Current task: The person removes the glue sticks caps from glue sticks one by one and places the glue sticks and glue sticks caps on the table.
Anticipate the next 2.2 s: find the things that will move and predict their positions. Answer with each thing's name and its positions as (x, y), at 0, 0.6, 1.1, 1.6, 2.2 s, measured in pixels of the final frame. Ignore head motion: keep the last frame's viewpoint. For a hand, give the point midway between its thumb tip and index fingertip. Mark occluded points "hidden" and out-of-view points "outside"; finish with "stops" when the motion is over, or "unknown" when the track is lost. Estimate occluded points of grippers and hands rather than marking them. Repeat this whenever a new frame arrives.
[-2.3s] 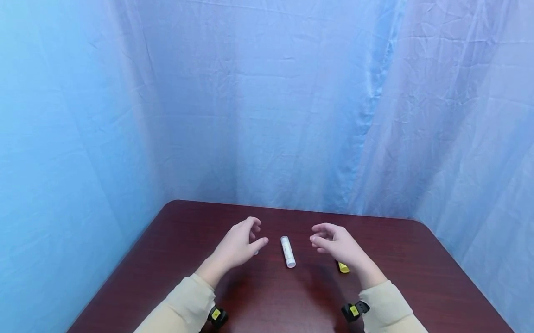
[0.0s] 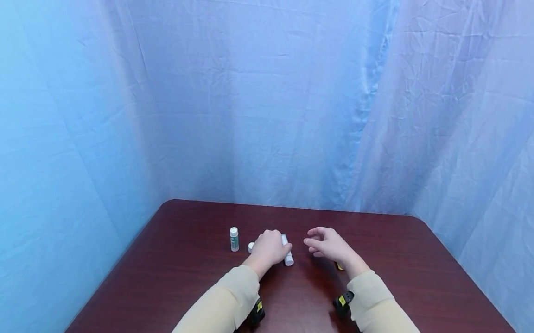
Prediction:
white glue stick: (287, 253) (287, 252) (287, 248) (287, 246) (288, 241)
translucent glue stick cap: (284, 238) (285, 237) (288, 238) (290, 237) (293, 233)

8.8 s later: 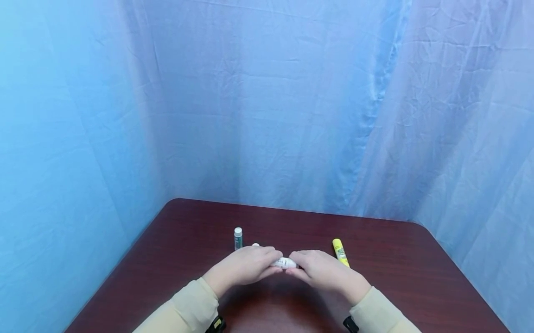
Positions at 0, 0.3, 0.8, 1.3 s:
white glue stick: (281, 263) (281, 263) (281, 261) (272, 254)
translucent glue stick cap: (294, 264) (294, 264) (297, 262) (307, 256)
left hand: (282, 266) (281, 266) (277, 266) (271, 258)
right hand: (291, 270) (291, 271) (297, 268) (308, 265)

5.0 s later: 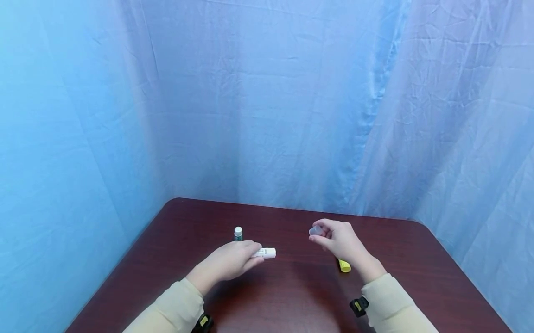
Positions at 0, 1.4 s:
white glue stick: (262, 253) (249, 255)
translucent glue stick cap: (315, 231) (302, 244)
left hand: (261, 257) (249, 259)
right hand: (313, 233) (300, 246)

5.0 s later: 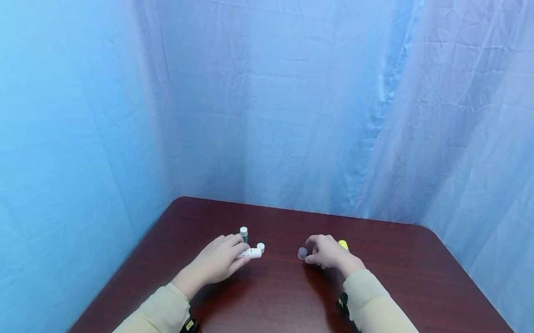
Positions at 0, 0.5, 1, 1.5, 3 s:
white glue stick: (249, 253) (248, 251) (250, 246) (258, 241) (277, 236)
left hand: (250, 255) (250, 252) (253, 247) (260, 242) (283, 236)
right hand: (306, 252) (309, 250) (305, 245) (304, 241) (312, 236)

